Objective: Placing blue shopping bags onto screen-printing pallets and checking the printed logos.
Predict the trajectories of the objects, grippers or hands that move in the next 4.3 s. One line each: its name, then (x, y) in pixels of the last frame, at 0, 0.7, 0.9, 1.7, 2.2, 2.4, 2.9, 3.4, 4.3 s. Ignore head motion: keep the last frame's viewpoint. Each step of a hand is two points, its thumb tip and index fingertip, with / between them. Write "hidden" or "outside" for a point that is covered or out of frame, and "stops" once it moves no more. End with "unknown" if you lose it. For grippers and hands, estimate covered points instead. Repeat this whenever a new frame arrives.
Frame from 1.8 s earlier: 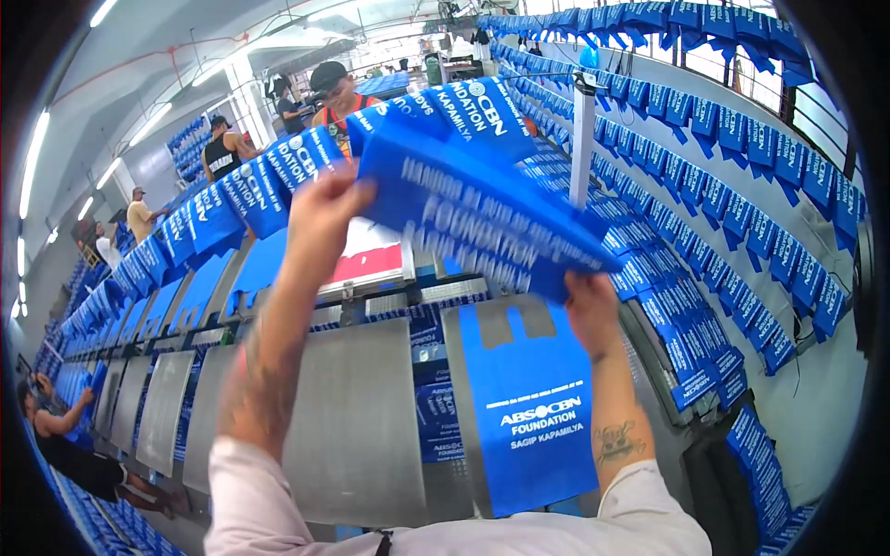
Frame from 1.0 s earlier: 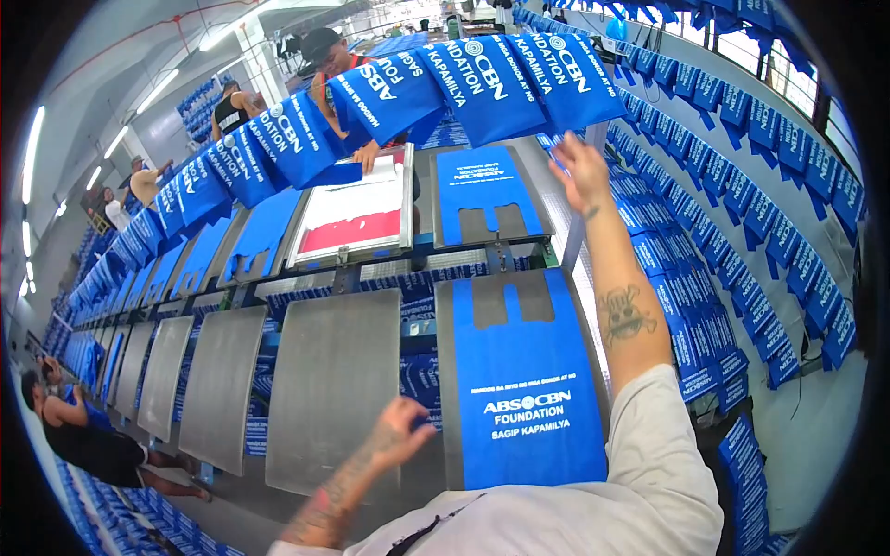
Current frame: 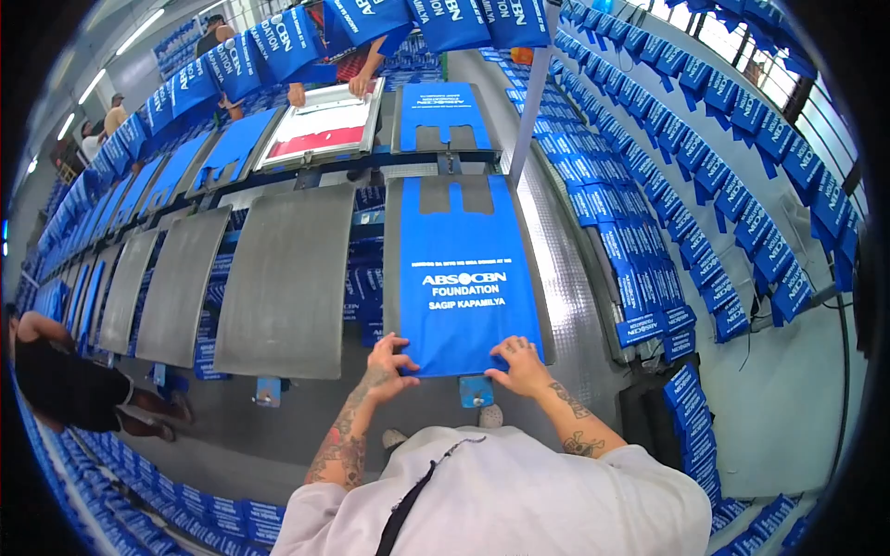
blue printed shopping bag: (462, 281) (465, 263) (469, 259) (477, 321) (475, 347) (475, 369) (473, 366) (474, 368) (471, 287)
left hand: (413, 383)/(414, 370) (417, 327)/(416, 321) (425, 332)/(423, 324) (446, 415)/(432, 389) (439, 415)/(433, 385) (435, 441)/(434, 405) (406, 354)/(413, 357) (397, 359)/(398, 354) (375, 282)/(369, 265)
right hand: (491, 373)/(497, 353) (554, 317)/(550, 312) (577, 312)/(573, 309) (557, 388)/(555, 364) (554, 391)/(543, 364) (567, 407)/(547, 376) (537, 334)/(529, 340) (547, 325)/(542, 320) (571, 246)/(570, 236)

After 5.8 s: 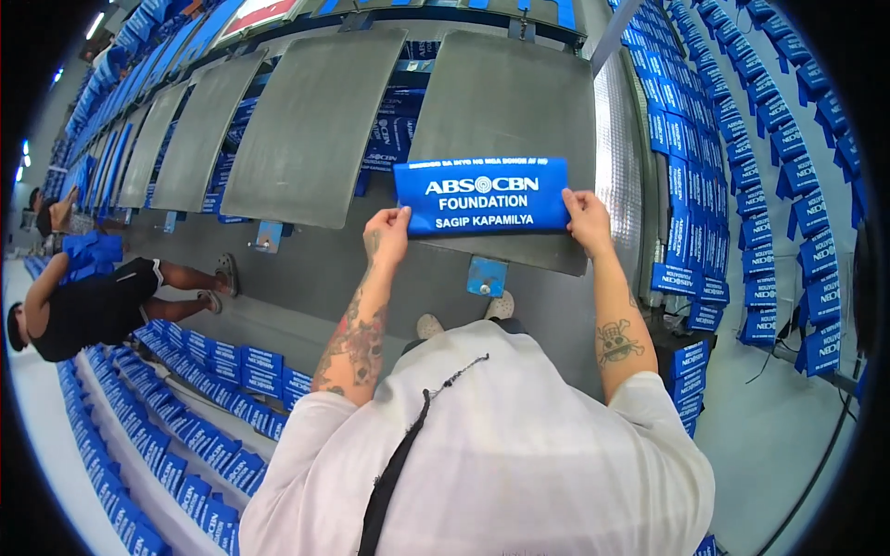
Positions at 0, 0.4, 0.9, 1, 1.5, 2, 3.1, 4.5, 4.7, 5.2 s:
blue printed shopping bag: (483, 196) (478, 202) (461, 223) (466, 218) (498, 226) (505, 234) (498, 232) (535, 371) (537, 375) (528, 370)
left hand: (405, 207)/(400, 212) (405, 227)/(401, 231) (387, 241)/(391, 235) (376, 234)/(381, 228) (383, 175)/(392, 170) (417, 152)/(424, 150) (542, 165)/(540, 165) (547, 309)/(546, 311) (549, 318)/(548, 320) (545, 240)/(542, 239)
right hand: (568, 191)/(572, 200) (562, 210)/(561, 214) (530, 221)/(523, 219) (523, 215)/(517, 214) (519, 268)/(520, 260) (505, 283)/(508, 274) (455, 263)/(454, 266) (521, 270)/(521, 275) (519, 265)/(518, 269) (524, 274)/(525, 276)

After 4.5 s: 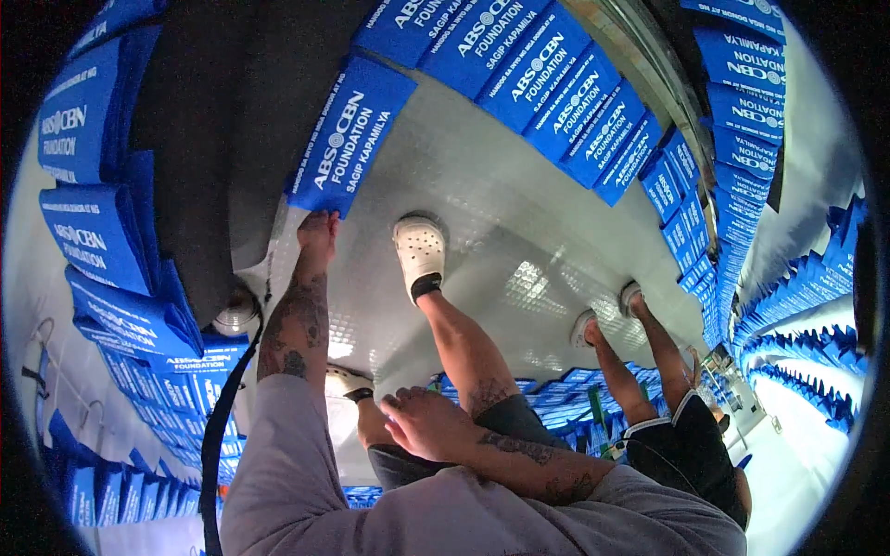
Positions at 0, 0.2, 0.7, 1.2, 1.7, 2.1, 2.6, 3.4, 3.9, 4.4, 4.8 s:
blue printed shopping bag: (348, 136) (342, 126) (371, 125) stops
left hand: (323, 210)/(324, 207) (319, 196)/(321, 191) (338, 372)/(341, 369) (269, 394)/(269, 388) (393, 484)/(400, 470) (379, 526)/(385, 519) (371, 544)/(374, 543) (375, 546)/(384, 546) (383, 542)/(386, 543) stops
right hand: (391, 428)/(388, 405) (393, 426)/(392, 405) (379, 390)/(377, 382) (504, 505)/(510, 495) (356, 488)/(354, 483) (328, 500)/(324, 496) (281, 480)/(279, 477) (337, 519)/(337, 518) (388, 533)/(388, 531) (418, 553)/(420, 551) (416, 550)/(421, 550)

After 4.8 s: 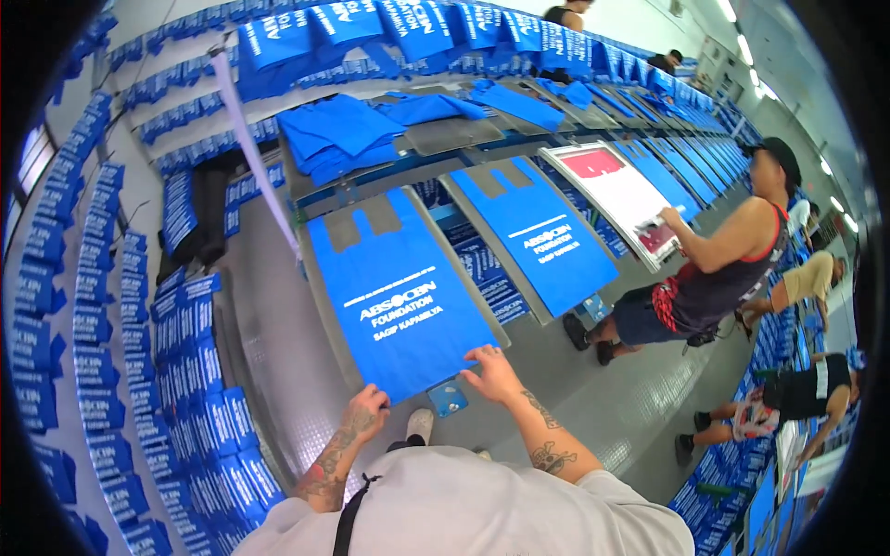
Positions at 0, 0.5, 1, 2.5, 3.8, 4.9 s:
blue printed shopping bag: (398, 302) (400, 298) (402, 287) (407, 307) (412, 311) (417, 334)
left hand: (389, 412)/(385, 405) (385, 397)/(384, 392) (363, 381)/(365, 379) (307, 295)/(305, 289) (319, 344)/(320, 335) (351, 370)/(352, 379)
right hand: (465, 374)/(468, 359) (478, 372)/(480, 346) (517, 327)/(509, 321) (483, 234)/(481, 235) (502, 306)/(493, 290) (475, 315)/(477, 320)

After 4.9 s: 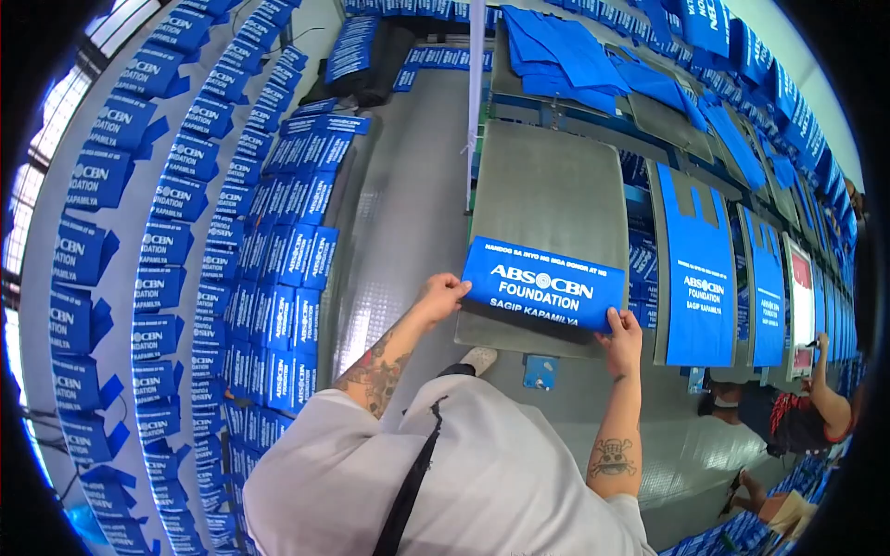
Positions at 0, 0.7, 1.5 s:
blue printed shopping bag: (542, 285) (533, 300) (532, 302)
right hand: (611, 309)/(608, 314) (596, 318)/(591, 313) (592, 326)/(592, 325)

